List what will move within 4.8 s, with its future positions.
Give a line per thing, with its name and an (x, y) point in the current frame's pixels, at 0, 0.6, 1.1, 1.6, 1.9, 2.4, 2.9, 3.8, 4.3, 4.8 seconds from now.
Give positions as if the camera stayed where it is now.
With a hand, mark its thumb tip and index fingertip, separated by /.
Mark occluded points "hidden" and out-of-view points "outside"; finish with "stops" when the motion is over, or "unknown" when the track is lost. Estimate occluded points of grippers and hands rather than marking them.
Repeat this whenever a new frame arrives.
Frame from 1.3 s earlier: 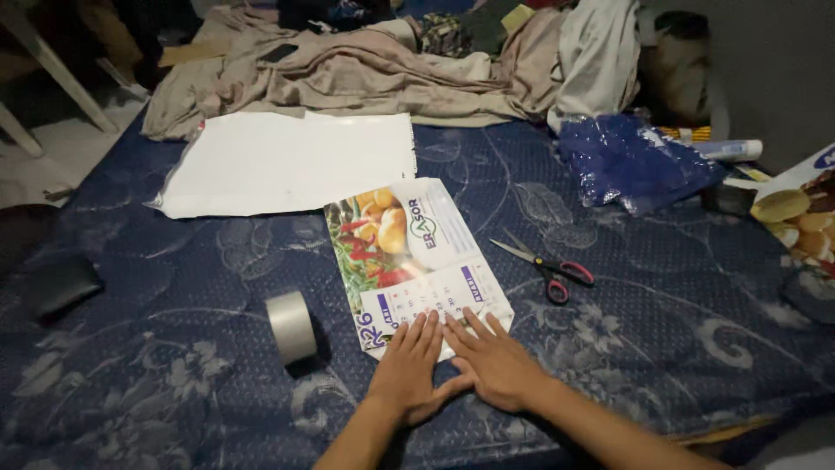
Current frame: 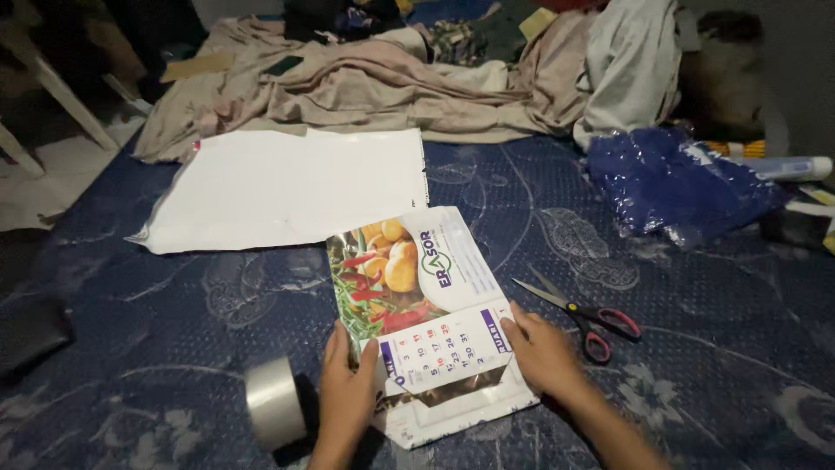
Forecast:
calendar-paper envelope: (424, 317) (430, 247) (479, 339) (459, 334) (455, 322) (472, 281) (461, 288) (420, 296) (419, 286) (419, 286)
blue shirt in clear plastic wrap: (678, 185) (678, 185) (678, 185) (678, 185) (678, 185) (678, 185) (678, 185) (678, 185) (675, 195) (661, 201)
left hand: (372, 343)/(341, 323) (357, 333)/(315, 286) (384, 357)/(395, 327) (446, 468)/(426, 375) (445, 434)/(439, 389) (417, 339)/(393, 295) (414, 316)/(389, 291) (577, 314)/(557, 297) (626, 216)/(594, 200) (625, 227)/(601, 212)
right hand: (505, 323)/(513, 304) (564, 287)/(575, 257) (543, 315)/(535, 280) (555, 357)/(543, 322) (538, 449)/(531, 376) (582, 333)/(577, 292) (581, 358)/(570, 285) (621, 302)/(613, 280) (704, 207)/(737, 206) (695, 220)/(699, 217)

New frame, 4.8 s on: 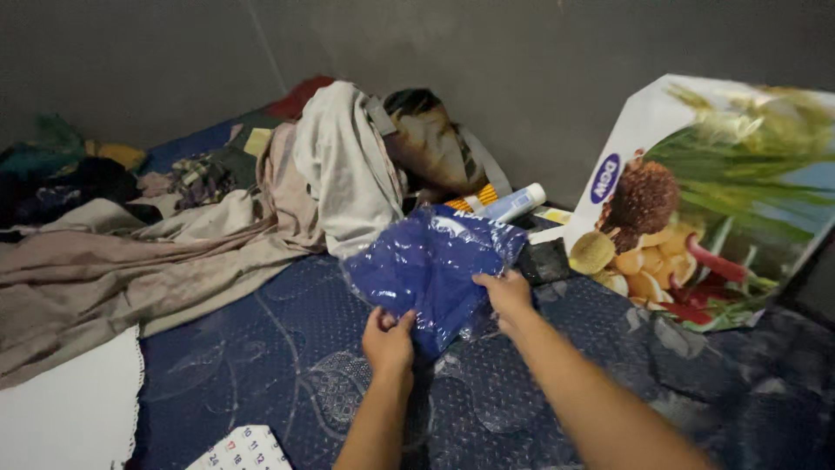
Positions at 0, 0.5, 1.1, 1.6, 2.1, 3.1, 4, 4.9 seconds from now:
calendar-paper envelope: (245, 453) (245, 453) (245, 453) (245, 453) (245, 453) (245, 453) (245, 453) outside
blue shirt in clear plastic wrap: (431, 277) (478, 385) outside outside outside outside outside outside
left hand: (414, 316)/(390, 307) (427, 381)/(431, 379) (395, 440)/(460, 421) (492, 455)/(461, 422) (481, 465)/(450, 421) outside outside outside
right hand: (473, 277)/(478, 269) (548, 358)/(530, 347) outside (425, 437)/(424, 379) (449, 412)/(467, 357) outside outside outside

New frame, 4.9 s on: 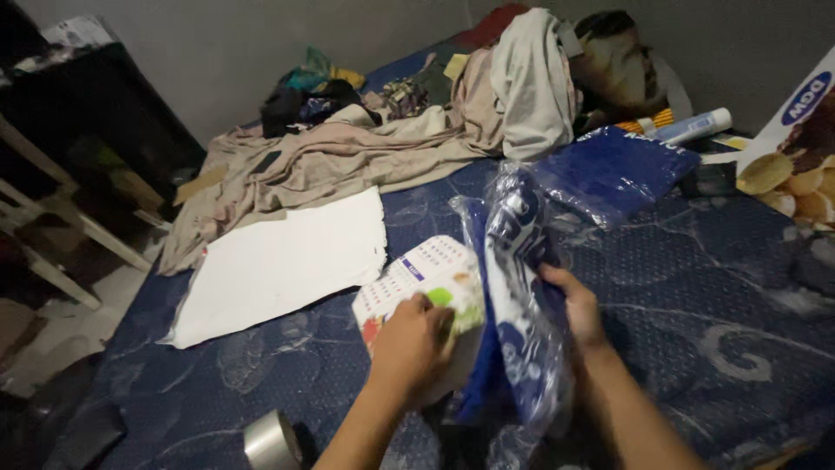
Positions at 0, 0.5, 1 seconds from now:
calendar-paper envelope: (424, 303) (445, 230) (438, 261)
blue shirt in clear plastic wrap: (515, 307) (501, 339) (527, 352)
left hand: (451, 333)/(449, 318) (430, 254)/(423, 242) (436, 283)/(436, 260)
right hand: (543, 269)/(511, 267) (508, 300)/(493, 252) (513, 310)/(512, 270)

